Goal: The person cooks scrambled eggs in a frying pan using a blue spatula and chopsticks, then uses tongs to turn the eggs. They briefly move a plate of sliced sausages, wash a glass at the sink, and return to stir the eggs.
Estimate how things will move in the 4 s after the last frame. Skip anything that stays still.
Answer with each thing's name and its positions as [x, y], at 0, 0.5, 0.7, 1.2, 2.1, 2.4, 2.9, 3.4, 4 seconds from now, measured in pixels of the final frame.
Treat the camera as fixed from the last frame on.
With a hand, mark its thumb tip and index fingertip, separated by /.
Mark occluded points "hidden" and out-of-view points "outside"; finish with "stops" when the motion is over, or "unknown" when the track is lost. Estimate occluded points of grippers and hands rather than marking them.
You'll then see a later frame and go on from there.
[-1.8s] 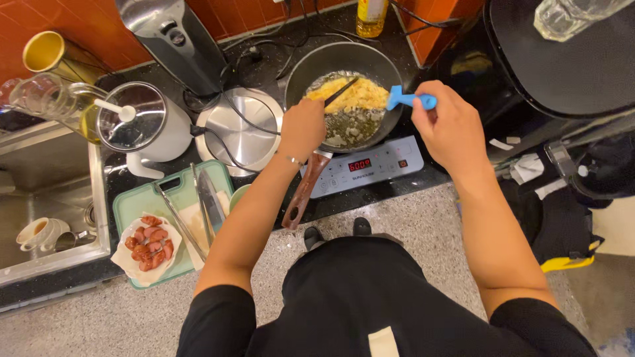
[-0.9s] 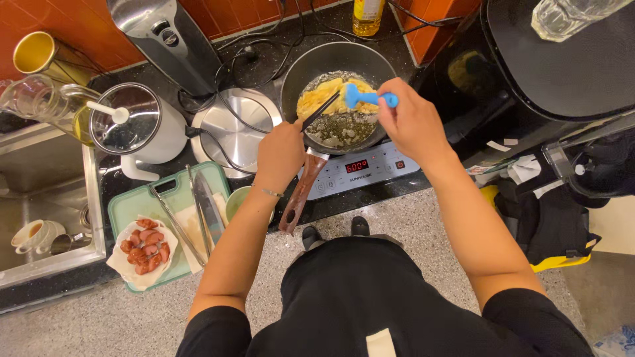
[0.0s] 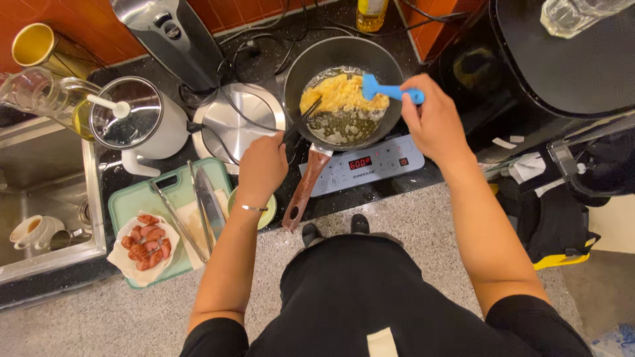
blue silicone spatula: [389, 91] [422, 108] [412, 143] [399, 148] [208, 231] [212, 210] [207, 204] stops
pair of black chopsticks: [298, 123] [289, 128] [282, 144] [176, 210] outside [22, 353] [4, 345] outside outside
scrambled eggs: [343, 94] [336, 77] stops
left hand: [284, 144]/[282, 135] [278, 161]/[276, 146] [280, 176]/[278, 161] [222, 218]/[215, 209] [151, 309]/[141, 304] [138, 291]/[128, 286] [148, 285]/[121, 275] [67, 326]/[62, 315] [81, 272]/[87, 260]
right hand: [406, 94]/[408, 87] [451, 137]/[450, 126] [447, 175]/[445, 164] [440, 198]/[438, 190] [216, 291]/[211, 265] [222, 261]/[219, 238] [192, 315]/[190, 283] [101, 306]/[98, 301] [101, 252]/[103, 237]

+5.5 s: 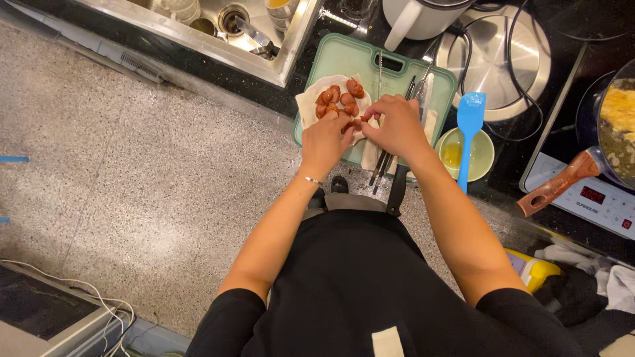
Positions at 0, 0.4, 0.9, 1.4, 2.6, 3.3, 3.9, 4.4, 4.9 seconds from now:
paper-lined plate of sliced sausages: [333, 106] [333, 106] [333, 106] [327, 116] [331, 129] [201, 259] outside outside outside
left hand: [354, 129]/[351, 119] [356, 131]/[350, 116] [287, 152]/[286, 142] [298, 142]/[291, 123] [310, 156]/[295, 127] [204, 297]/[174, 282] outside outside outside
right hand: [365, 128]/[368, 121] [374, 124]/[383, 118] [466, 341]/[438, 312] [397, 192]/[393, 175] [437, 164]/[439, 161] [261, 188]/[252, 207] [164, 321]/[172, 331] outside outside

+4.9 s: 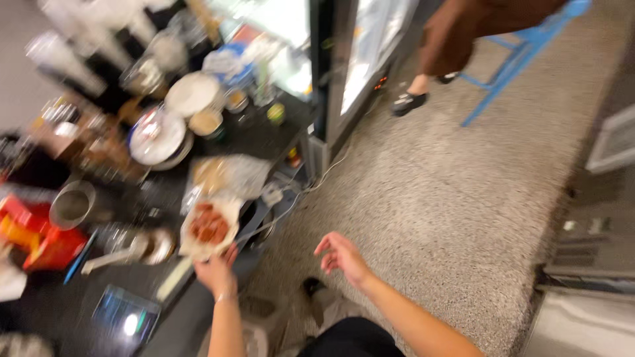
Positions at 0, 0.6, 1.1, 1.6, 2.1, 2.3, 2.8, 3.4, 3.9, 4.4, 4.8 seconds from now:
paper-lined plate of sliced sausages: [209, 226] [235, 207] [235, 207] [235, 207] [235, 207] [235, 207] [235, 207] [235, 207] hidden hidden hidden
left hand: [217, 248]/[202, 239] [247, 258]/[261, 251] [286, 299]/[281, 295] [105, 346]/[117, 341] [173, 342]/[184, 326] [259, 335]/[272, 328] [365, 317]/[372, 316] [450, 332]/[458, 346] outside outside outside
right hand: [333, 234]/[322, 243] [362, 240]/[353, 229] [351, 284]/[351, 285] [296, 329]/[298, 330] [296, 347]/[288, 327] [322, 339]/[318, 330] outside outside outside outside outside

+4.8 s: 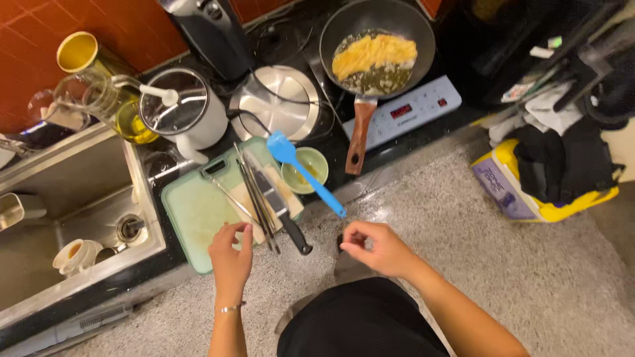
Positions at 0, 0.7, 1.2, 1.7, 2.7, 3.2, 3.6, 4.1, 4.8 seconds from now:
pair of black chopsticks: [257, 203] [257, 203] [257, 203] [257, 203] [247, 198] [162, 253] [148, 271] [186, 213] [224, 194]
metal tongs: [243, 195] [243, 195] [245, 185] [230, 174] [232, 173] [237, 168] [189, 194] [225, 177] [292, 146]
left hand: [251, 229]/[246, 226] [220, 204]/[226, 202] [182, 206]/[198, 200] [238, 233]/[244, 236] [251, 199]/[261, 199] [159, 247]/[179, 258] [142, 256]/[176, 267] [174, 244]/[181, 237] [209, 215]/[203, 200]
right hand: [347, 248]/[350, 245] [327, 220]/[330, 217] [248, 218]/[261, 189] [240, 200]/[249, 178] [248, 212]/[261, 201] [255, 190]/[244, 185] [213, 223]/[193, 221] [272, 158]/[244, 173] [295, 198]/[283, 176]

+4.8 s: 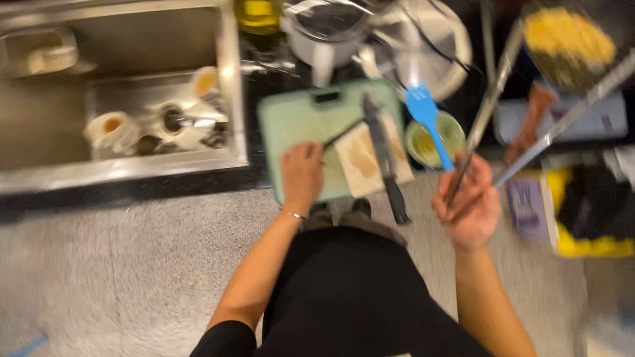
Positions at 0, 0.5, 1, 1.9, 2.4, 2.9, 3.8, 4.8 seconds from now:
metal tongs: [516, 129] outside [630, 55] [607, 31] [634, 39] [607, 49] outside [603, 45]
scrambled eggs: [569, 36] [569, 36] [569, 36] [578, 25] [593, 27] [587, 37] [619, 30] [582, 29]
left hand: [320, 161]/[321, 143] [390, 162]/[394, 152] [540, 189]/[532, 156] [566, 157]/[559, 121] [558, 159]/[558, 122] [535, 164]/[536, 126] [550, 165]/[534, 120] [540, 173]/[530, 125]
right hand: [500, 188]/[464, 154] outside outside outside outside [626, 74]/outside outside [610, 67]/[619, 64]

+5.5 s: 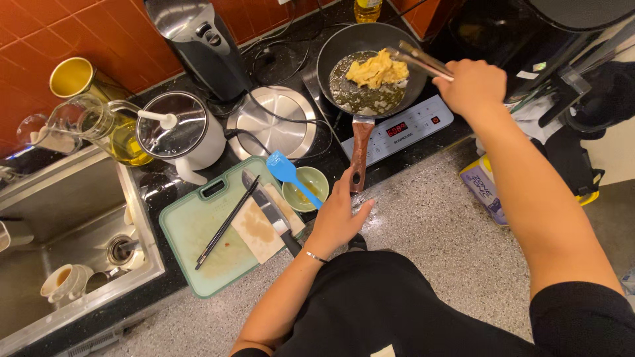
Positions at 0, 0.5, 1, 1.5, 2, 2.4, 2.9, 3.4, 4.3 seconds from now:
metal tongs: [425, 64] [388, 75] [391, 79] [421, 74] [437, 70] [411, 73] [375, 91] [411, 75] [404, 77]
scrambled eggs: [377, 70] [375, 66] [371, 74] [383, 68] [383, 68] [378, 67] [372, 73] [364, 75] [367, 79]
left hand: [371, 203]/[350, 167] [372, 204]/[348, 168] [370, 206]/[347, 171] [373, 206]/[348, 168] [375, 218]/[360, 182] [363, 223]/[359, 197] stops
right hand: [431, 83]/[448, 76] [399, 96]/[415, 83] [407, 91]/[412, 87] [432, 94]/[445, 85] [449, 93]/[461, 83] [421, 87]/[432, 88] [387, 105]/[394, 95] [422, 89]/[433, 85] [417, 88]/[421, 81]

